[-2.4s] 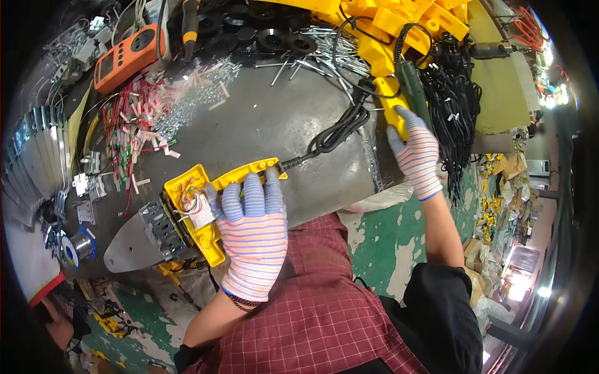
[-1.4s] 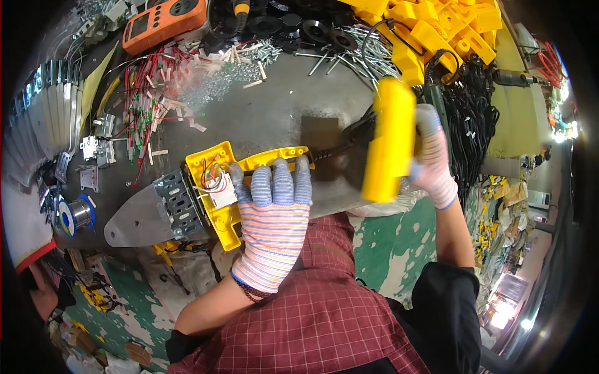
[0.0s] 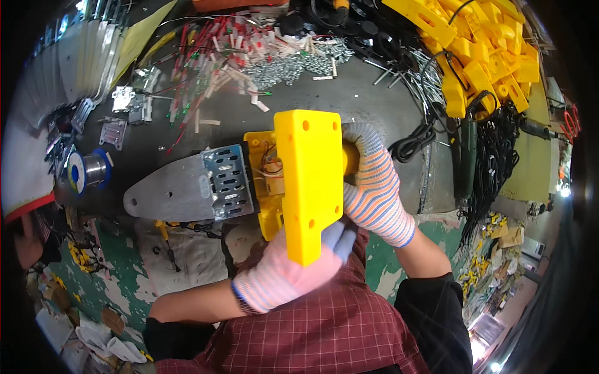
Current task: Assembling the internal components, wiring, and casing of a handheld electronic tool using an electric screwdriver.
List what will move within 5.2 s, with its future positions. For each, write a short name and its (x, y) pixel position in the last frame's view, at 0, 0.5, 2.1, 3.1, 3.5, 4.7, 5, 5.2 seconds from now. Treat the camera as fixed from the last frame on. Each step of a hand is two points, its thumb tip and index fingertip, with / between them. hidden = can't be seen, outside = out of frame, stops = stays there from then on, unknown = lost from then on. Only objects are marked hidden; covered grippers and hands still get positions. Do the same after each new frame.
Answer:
yellow plastic casing cover: (311, 176) (285, 174) (278, 154) (294, 174) stops
handheld tool body with metal heating plate: (251, 180) (221, 174) (236, 179) (240, 189) stops
left hand: (341, 237)/(339, 223) (258, 228)/(268, 222) (276, 210)/(283, 207) (257, 90)/(260, 74) (314, 88)/(326, 77) (338, 77)/(338, 71) (314, 71)/(318, 63) (304, 69)/(312, 59)
right hand: (315, 175)/(333, 133) (324, 183)/(319, 142) (313, 131)/(309, 108) (368, 97)/(362, 86) (365, 71)/(365, 63) (366, 79)/(368, 62) (365, 70)/(362, 58) (351, 80)/(337, 65)

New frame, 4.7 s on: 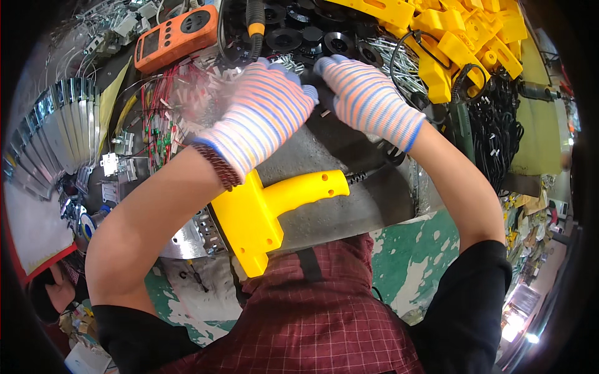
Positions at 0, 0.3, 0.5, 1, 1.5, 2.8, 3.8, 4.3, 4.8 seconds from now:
left hand: (292, 97)/(293, 89) (264, 99)/(267, 89) (239, 112)/(243, 99) (205, 193)/(201, 183) (221, 198)/(222, 179) (260, 93)/(265, 80) (255, 90)/(262, 80) (290, 145)/(298, 133) (320, 192)/(329, 169)
right hand: (325, 89)/(324, 69) (319, 81)/(313, 69) (310, 94)/(290, 83) (262, 166)/(258, 153) (257, 186)/(252, 171) (303, 97)/(305, 84) (301, 217)/(283, 194) (327, 85)/(325, 74) (335, 219)/(343, 201)

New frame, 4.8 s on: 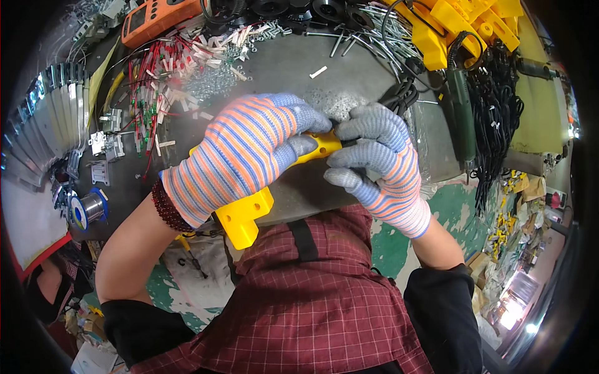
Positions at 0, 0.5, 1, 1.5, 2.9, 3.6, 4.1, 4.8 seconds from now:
yellow plastic casing cover: (249, 206) (281, 152) (252, 173) (252, 173) (252, 173) (293, 148) (219, 162) (227, 165)
handheld tool body with metal heating plate: (213, 223) (215, 225) (198, 213) (198, 213) (198, 213) (182, 193) (194, 192) (198, 197)
dark green electric screwdriver: (461, 112) (461, 112) (461, 112) (461, 112) (461, 112) (453, 96) (488, 133) (420, 81)
long silver bolt: hidden hidden hidden (377, 111) (273, 189) hidden hidden hidden
left hand: (311, 152)/(320, 128) (289, 162)/(303, 126) (325, 50)/(311, 36) (297, 63)/(296, 51) (271, 143)/(265, 132) (291, 172)/(290, 129) (309, 160)/(300, 123) (306, 161)/(302, 133)
right hand: (329, 182)/(337, 161) (325, 169)/(326, 159) (365, 41)/(363, 37) (378, 117)/(388, 67) (289, 194)/(287, 180) (449, 116)/(467, 96) (494, 111)/(457, 77) (363, 92)/(359, 39)

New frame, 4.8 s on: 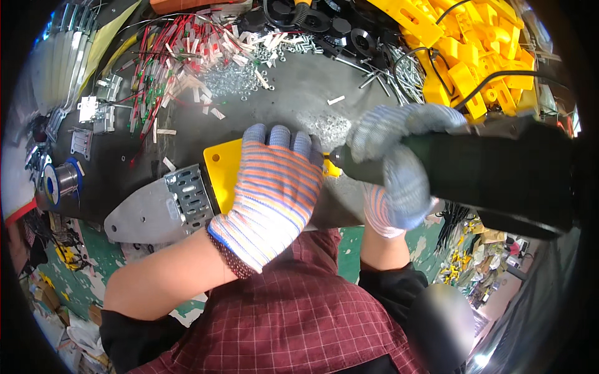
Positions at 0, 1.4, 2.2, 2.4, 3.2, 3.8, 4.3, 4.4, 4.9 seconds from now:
yellow plastic casing cover: (226, 168) (226, 172) (278, 189) (256, 191) (286, 229) (284, 218) (287, 215) (287, 215) (281, 183)
handheld tool body with metal heating plate: (193, 196) (193, 202) (162, 219) (203, 222) (232, 251) (235, 244) (240, 246) (239, 245) (225, 209)
dark green electric screwdriver: (459, 170) (457, 240) (453, 242) (455, 233) (290, 353) (384, 351) (412, 251) (424, 233) (431, 324)
left hand: (305, 182)/(306, 154) (309, 174)/(312, 140) (276, 177)/(268, 130) (226, 185)/(221, 155) (275, 215)/(263, 170) (271, 208)/(256, 177) (262, 209)/(259, 176) (262, 208)/(260, 176) (258, 164)/(253, 139)
right hand: (410, 157)/(417, 108) (398, 208)/(436, 175) (374, 203)/(435, 131) (378, 208)/(441, 125) (302, 342)/(297, 164) outside/(529, 107) (338, 251)/(381, 174) (376, 209)/(398, 144) unknown

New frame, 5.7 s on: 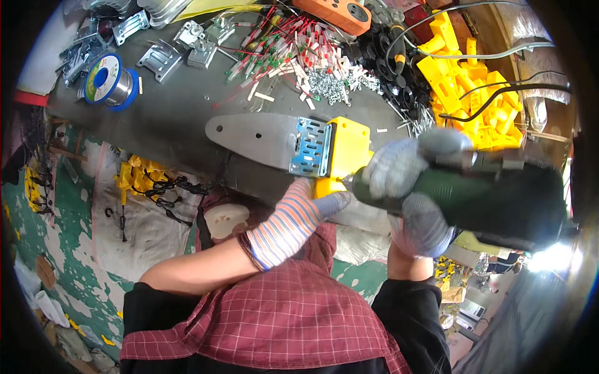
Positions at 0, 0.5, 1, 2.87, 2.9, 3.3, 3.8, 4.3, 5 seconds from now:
yellow plastic casing cover: (346, 154) (348, 154) (348, 166) (348, 180) (348, 180) (353, 181) stops
handheld tool body with metal heating plate: (311, 147) (319, 145) (325, 149) (340, 165) (340, 166) (345, 168) stops
dark green electric screwdriver: (459, 196) (466, 210) (471, 224) (417, 180) (417, 179) (416, 186) (416, 185) (416, 186) (416, 193)
left hand: (346, 202)/(343, 187) (342, 200)/(333, 180) (341, 202)/(331, 174) (310, 168)/(318, 147) (311, 167)/(318, 147) (313, 122)/(322, 114) (312, 96)/(314, 85) (328, 121)/(322, 112) (317, 154)/(319, 146)
right hand: (427, 235)/(434, 122) (436, 247)/(437, 159) (454, 257)/(479, 183) (451, 173)/(442, 166) (449, 171)/(441, 166) (447, 183)/(438, 169) (445, 180)/(437, 177) (447, 183)/(438, 179) (450, 191)/(442, 185)

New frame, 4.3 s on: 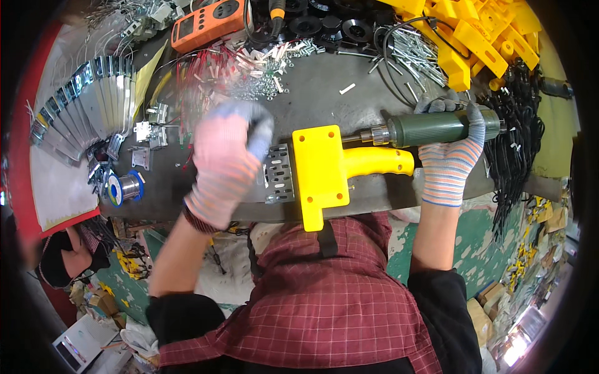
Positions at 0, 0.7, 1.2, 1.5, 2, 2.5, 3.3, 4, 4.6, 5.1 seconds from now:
dark green electric screwdriver: (433, 128) (439, 137) (437, 141) (439, 140) (439, 140) (449, 179) (441, 181) (435, 176) (438, 173) (443, 173)
left hand: (268, 126)/(259, 122) (275, 162)/(270, 156) (277, 166)/(273, 154) (280, 165)/(275, 154) (277, 161)/(274, 153) (286, 202)/(280, 189) (286, 201)/(278, 191) (273, 94)/(273, 86) (252, 174)/(253, 168) (286, 202)/(278, 198)
right hand: (470, 103)/(458, 103) (480, 114)/(467, 109) (483, 125)/(469, 120) (483, 123)/(467, 119) (481, 123)/(467, 118) (503, 171)/(485, 137) (490, 164)/(474, 145) (484, 159)/(467, 135) (486, 153)/(466, 135) (489, 157)/(466, 133)

